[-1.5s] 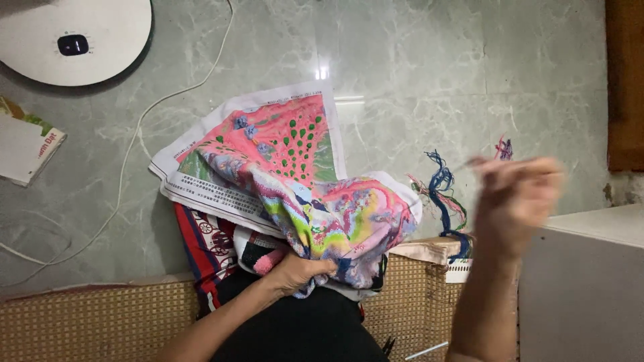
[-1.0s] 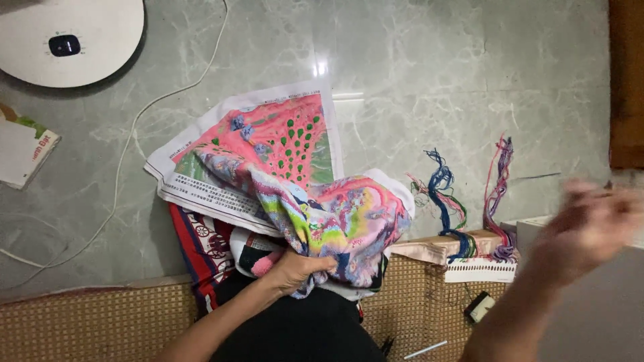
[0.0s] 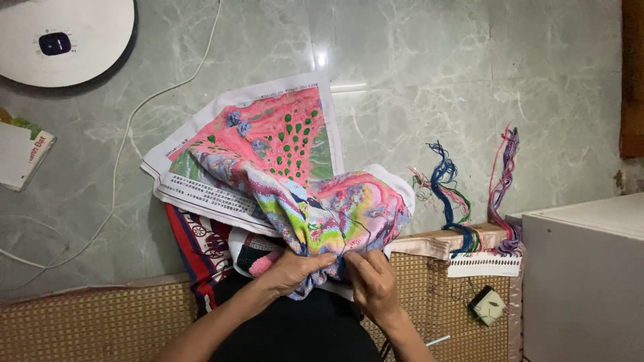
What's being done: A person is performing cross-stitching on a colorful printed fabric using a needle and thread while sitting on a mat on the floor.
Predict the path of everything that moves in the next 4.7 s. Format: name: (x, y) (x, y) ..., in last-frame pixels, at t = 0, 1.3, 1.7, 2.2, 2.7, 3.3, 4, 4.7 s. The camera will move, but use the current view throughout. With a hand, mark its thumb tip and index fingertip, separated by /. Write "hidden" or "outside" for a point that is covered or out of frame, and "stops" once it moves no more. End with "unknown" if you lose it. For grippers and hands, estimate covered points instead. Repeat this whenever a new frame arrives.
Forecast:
needle with dark blue thread: (343, 254) (350, 253) (346, 255) (346, 253) (345, 251) (344, 252) (353, 232) (356, 229)

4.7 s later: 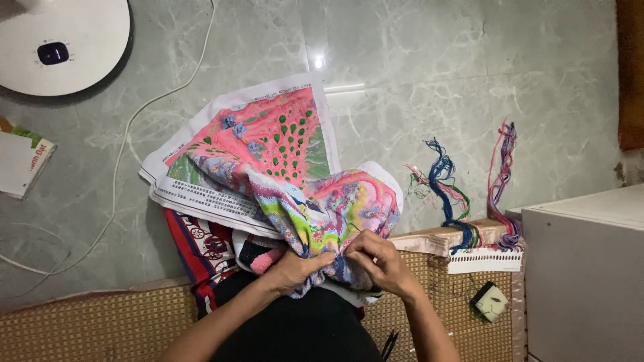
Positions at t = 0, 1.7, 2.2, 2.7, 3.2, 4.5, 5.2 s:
colorful printed cross-stitch fabric: (285, 185) (280, 187) (288, 187) (299, 181) stops
needle with dark blue thread: (355, 228) hidden hidden hidden hidden (335, 254) (335, 254)
left hand: (329, 259)/(335, 242) (334, 264)/(331, 246) (329, 250)/(320, 234) (323, 240)/(301, 226) (329, 259)/(321, 239) (323, 261)/(324, 240) (324, 259)/(323, 242)
right hand: (348, 258)/(347, 259) outside/(561, 332) (383, 209)/(393, 213) (428, 213)/(430, 221) (374, 238)/(373, 232) (343, 262)/(338, 251) (345, 259)/(339, 252)

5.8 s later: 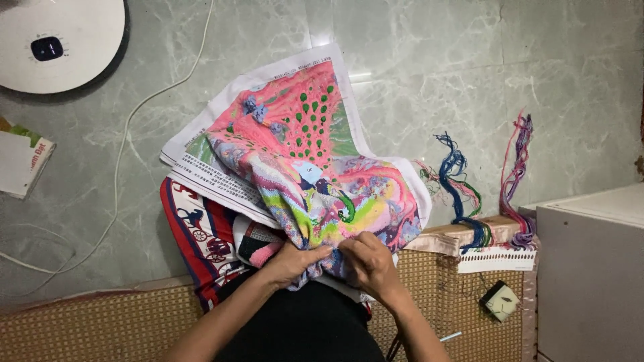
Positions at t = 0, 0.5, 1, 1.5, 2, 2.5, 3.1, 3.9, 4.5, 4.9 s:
needle with dark blue thread: (339, 245) (340, 248) (330, 253) (361, 237) (350, 245) (342, 252) (338, 252) (338, 249) (337, 246) (342, 250)
right hand: (343, 251)/(339, 246) (344, 251)/(345, 250) (336, 254)/(334, 248) (387, 230)/(380, 233) unknown

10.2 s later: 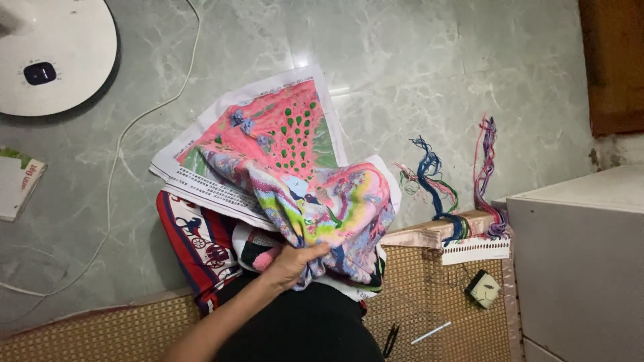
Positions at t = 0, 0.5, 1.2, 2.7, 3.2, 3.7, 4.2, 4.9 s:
needle with dark blue thread: hidden hidden (335, 255) (334, 252) (333, 252) (333, 253) (322, 259) hidden
left hand: (332, 249)/(326, 236) (324, 264)/(327, 242) (321, 266)/(327, 247) (320, 261)/(322, 249) (321, 262)/(326, 252) (322, 260)/(328, 246) (325, 269)/(331, 245) (320, 268)/(327, 245)

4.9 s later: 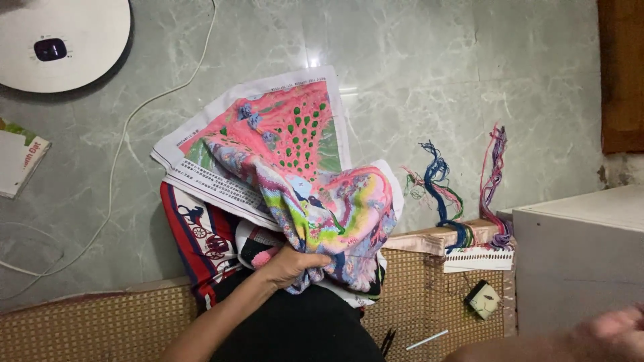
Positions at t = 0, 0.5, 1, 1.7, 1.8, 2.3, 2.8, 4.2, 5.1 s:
right hand: (630, 293)/(637, 292) (373, 263)/(369, 255) (347, 264)/(341, 252) (344, 261)/(340, 252) (345, 259)/(341, 251) (348, 257)/(347, 250) (345, 263)/(342, 253) stops

